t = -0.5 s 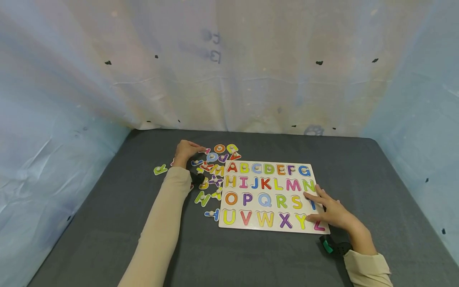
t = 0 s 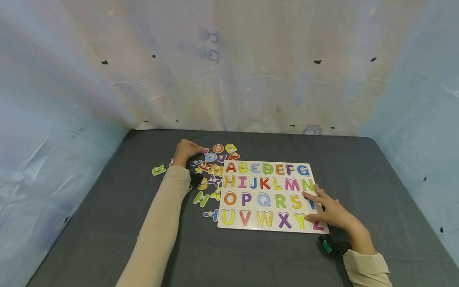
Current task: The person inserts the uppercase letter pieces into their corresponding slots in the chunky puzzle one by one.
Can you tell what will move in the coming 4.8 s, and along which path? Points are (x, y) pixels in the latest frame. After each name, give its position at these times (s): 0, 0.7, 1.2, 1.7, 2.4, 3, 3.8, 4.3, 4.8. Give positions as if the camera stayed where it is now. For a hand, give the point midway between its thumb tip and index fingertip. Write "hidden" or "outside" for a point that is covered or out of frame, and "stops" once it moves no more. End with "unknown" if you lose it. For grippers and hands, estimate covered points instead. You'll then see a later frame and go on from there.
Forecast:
pink letter I piece: (205, 151) (202, 147) (205, 146) (213, 149) (230, 156) (239, 167) (242, 181) stops
left hand: (198, 150) (195, 146) (200, 145) (208, 150) (225, 157) (234, 167) (239, 180) stops

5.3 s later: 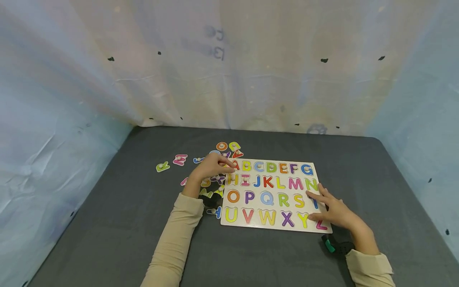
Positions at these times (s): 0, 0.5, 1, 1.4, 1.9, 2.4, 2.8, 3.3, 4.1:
blue letter J piece: (199, 160) (199, 160) (199, 160) (199, 160) (201, 160) (201, 161) (199, 161) (201, 159) (218, 160)
left hand: (231, 170) (212, 163) (193, 156) (194, 156) (195, 159) (195, 161) (194, 162) (196, 161) (215, 162)

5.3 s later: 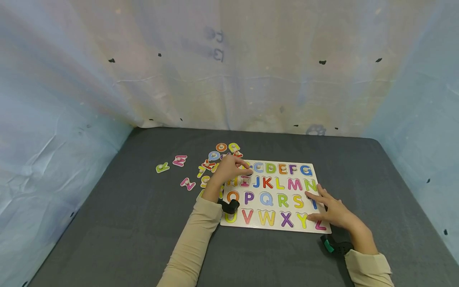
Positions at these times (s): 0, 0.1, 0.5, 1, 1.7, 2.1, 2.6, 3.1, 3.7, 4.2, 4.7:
blue letter J piece: (250, 169) (254, 171) (257, 181) stops
left hand: (248, 171) (251, 172) (257, 179) (255, 183) (253, 181) (242, 170) (219, 161) (207, 161) (205, 165) (204, 165) (209, 162)

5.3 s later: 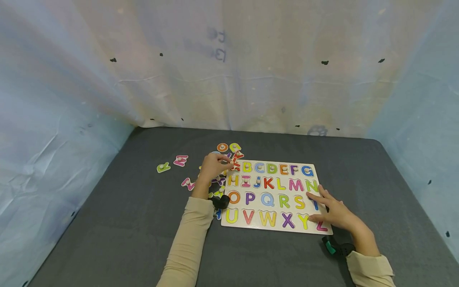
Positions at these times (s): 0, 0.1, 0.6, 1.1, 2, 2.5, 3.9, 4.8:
red letter K piece: (235, 163) (237, 164) (252, 168) (267, 181) stops
left hand: (229, 164) (232, 165) (248, 169) (261, 179) (264, 184) (261, 178) (203, 169) (200, 172)

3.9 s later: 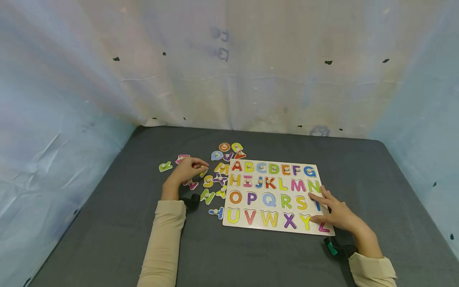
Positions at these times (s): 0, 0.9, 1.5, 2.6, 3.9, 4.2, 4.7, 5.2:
yellow-green letter L piece: (203, 173) (204, 172) (202, 170) (199, 171) (240, 172) (254, 178) (272, 182) (282, 185)
left hand: (205, 168) (201, 171) (197, 168) (195, 170) (238, 174) (251, 179) (268, 185) (279, 185)

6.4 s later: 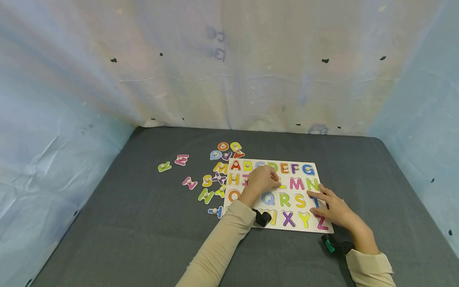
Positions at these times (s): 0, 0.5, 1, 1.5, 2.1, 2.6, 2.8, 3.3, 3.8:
left hand: (276, 183) (264, 170) (243, 160) (214, 152) (188, 149) (176, 154) (175, 155) (179, 160) (179, 161)

